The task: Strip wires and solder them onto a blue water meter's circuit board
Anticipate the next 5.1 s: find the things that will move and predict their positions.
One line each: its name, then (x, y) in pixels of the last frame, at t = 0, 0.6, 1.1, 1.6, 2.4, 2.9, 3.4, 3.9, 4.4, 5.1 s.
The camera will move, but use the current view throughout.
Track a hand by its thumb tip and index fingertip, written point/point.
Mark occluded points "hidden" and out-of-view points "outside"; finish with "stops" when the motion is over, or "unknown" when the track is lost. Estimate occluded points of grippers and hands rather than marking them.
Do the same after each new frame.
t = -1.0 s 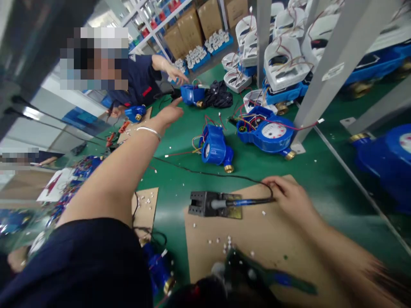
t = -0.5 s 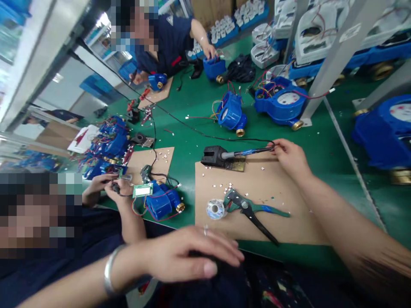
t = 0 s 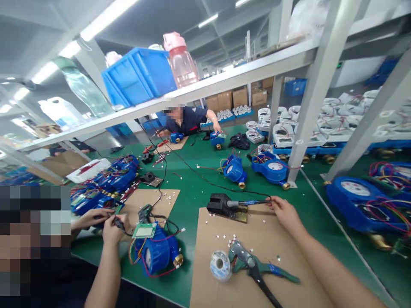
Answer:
blue water meter with wired circuit board: (217, 139) (217, 139) (217, 139) (217, 139) (206, 142) (198, 144) (200, 176) (296, 257) (327, 284) (319, 267)
left hand: (128, 255)/(155, 252) (148, 225)/(174, 233) unknown
right hand: (273, 200)/(266, 199) (271, 205)/(266, 202) (271, 206)/(265, 203) (271, 203)/(266, 200) (267, 193)/(262, 192) (269, 195)/(264, 195) (282, 198)/(279, 198) outside outside outside

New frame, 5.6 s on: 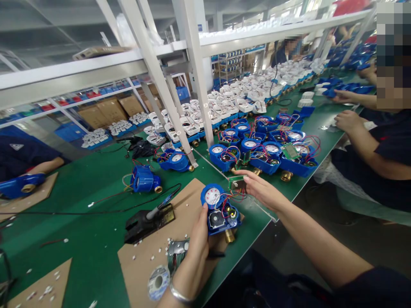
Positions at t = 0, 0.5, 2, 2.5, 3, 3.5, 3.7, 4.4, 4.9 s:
blue water meter with wired circuit board: (219, 210) (219, 211) (218, 210) (222, 204) (239, 182) (237, 182) (233, 186) stops
left hand: (206, 203)/(213, 203) (206, 204)/(212, 204) (205, 205)/(211, 204) (209, 198)/(216, 200) (233, 182)/(235, 184) (233, 188)/(238, 189) (231, 205)/(238, 207) (170, 295)/(173, 291) outside/(149, 300)
right hand: (244, 178)/(236, 174) (246, 179)/(240, 172) (247, 182)/(240, 176) (257, 178)/(249, 173) (274, 178)/(270, 169) (268, 179)/(265, 174) (245, 168)/(246, 161) (150, 244)/(148, 238) (142, 255)/(139, 249)

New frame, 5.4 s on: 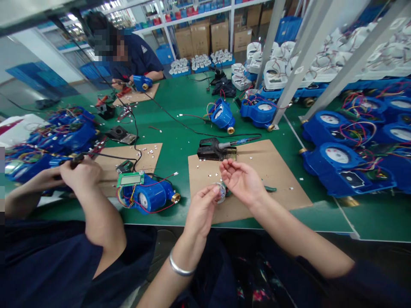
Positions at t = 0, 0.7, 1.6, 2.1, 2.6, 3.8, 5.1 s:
blue water meter with wired circuit board: (153, 194) (153, 194) (153, 194) (153, 194) (155, 194) (154, 191) (176, 187)
green and black wire stripper: (267, 189) (267, 189) (267, 189) (267, 189) (267, 189) (246, 196) (262, 164)
left hand: (221, 188)/(221, 190) (231, 194)/(234, 193) (192, 213)/(197, 215) (143, 222)/(148, 217) (135, 204)/(137, 199) (143, 199)/(146, 192) (176, 195)/(163, 184)
right hand: (232, 165)/(231, 161) (239, 189)/(237, 193) (269, 159)/(268, 160) (266, 163)/(266, 161) unknown

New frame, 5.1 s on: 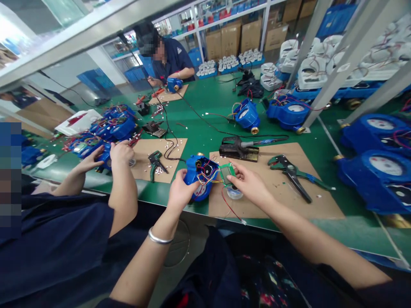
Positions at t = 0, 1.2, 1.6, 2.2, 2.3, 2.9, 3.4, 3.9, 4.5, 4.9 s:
blue-handled soldering iron: (259, 143) (259, 143) (259, 141) (295, 138) (301, 139) (292, 140) (291, 139) (282, 138) (283, 135) (285, 134)
left hand: (200, 181)/(190, 171) (229, 189)/(228, 186) (226, 189)/(227, 185) (229, 192)/(229, 181) (229, 192)/(230, 180) (229, 193)/(233, 180) (229, 193)/(232, 180) (225, 194)/(225, 181) (169, 175)/(162, 160) (215, 188)/(211, 176)
right hand: (228, 177)/(228, 160) (236, 170)/(236, 161) (251, 141)/(251, 143) (287, 130)/(289, 140) (289, 131)/(290, 139) (280, 140)/(281, 142) (279, 140)/(279, 140) (271, 137)/(273, 142) (273, 132)/(275, 140) (274, 132)/(274, 138)

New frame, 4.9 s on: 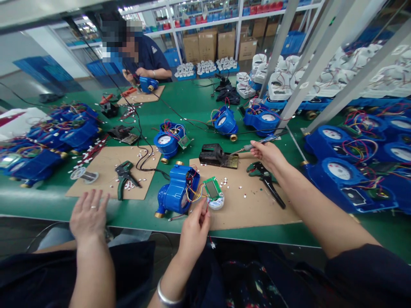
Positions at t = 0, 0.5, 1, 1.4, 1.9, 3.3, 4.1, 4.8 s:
blue-handled soldering iron: (261, 144) (265, 142) (260, 146) (260, 147) (252, 148) (214, 185) (213, 178) (220, 176)
left hand: (193, 211)/(189, 196) (209, 213)/(208, 199) (208, 213)/(208, 200) (208, 214)/(207, 200) (192, 214)/(193, 199) (179, 198)/(163, 185) (205, 202)/(199, 187) (203, 197)/(205, 185)
right hand: (251, 142)/(252, 148) (257, 143)/(258, 144) (255, 147)/(255, 147) (252, 151)/(253, 149) (246, 149)/(244, 147) (208, 192)/(211, 174) (209, 180)/(209, 167) (216, 176)/(215, 163)

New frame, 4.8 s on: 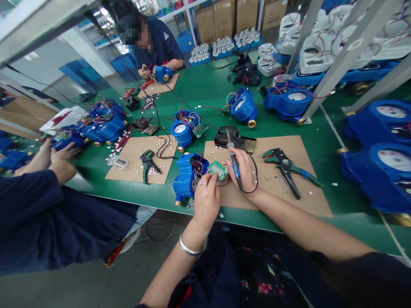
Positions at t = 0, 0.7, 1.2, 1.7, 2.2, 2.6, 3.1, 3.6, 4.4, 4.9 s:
blue-handled soldering iron: (234, 163) (226, 166) (225, 166) (260, 179) (257, 183) (256, 183) (256, 182) (259, 181) stops
left hand: (216, 183)/(219, 172) (213, 182)/(215, 174) (211, 184)/(214, 182) (211, 183)/(213, 182) (211, 183)/(214, 183) (211, 183)/(214, 183) (212, 183)/(214, 184) (212, 183)/(213, 183) stops
right hand: (230, 163)/(230, 149) (220, 170)/(220, 155) (218, 170)/(218, 154) (245, 175)/(247, 173) (241, 180)/(244, 179) (239, 180)/(242, 179) (240, 180)/(244, 179) (244, 176)/(247, 178) stops

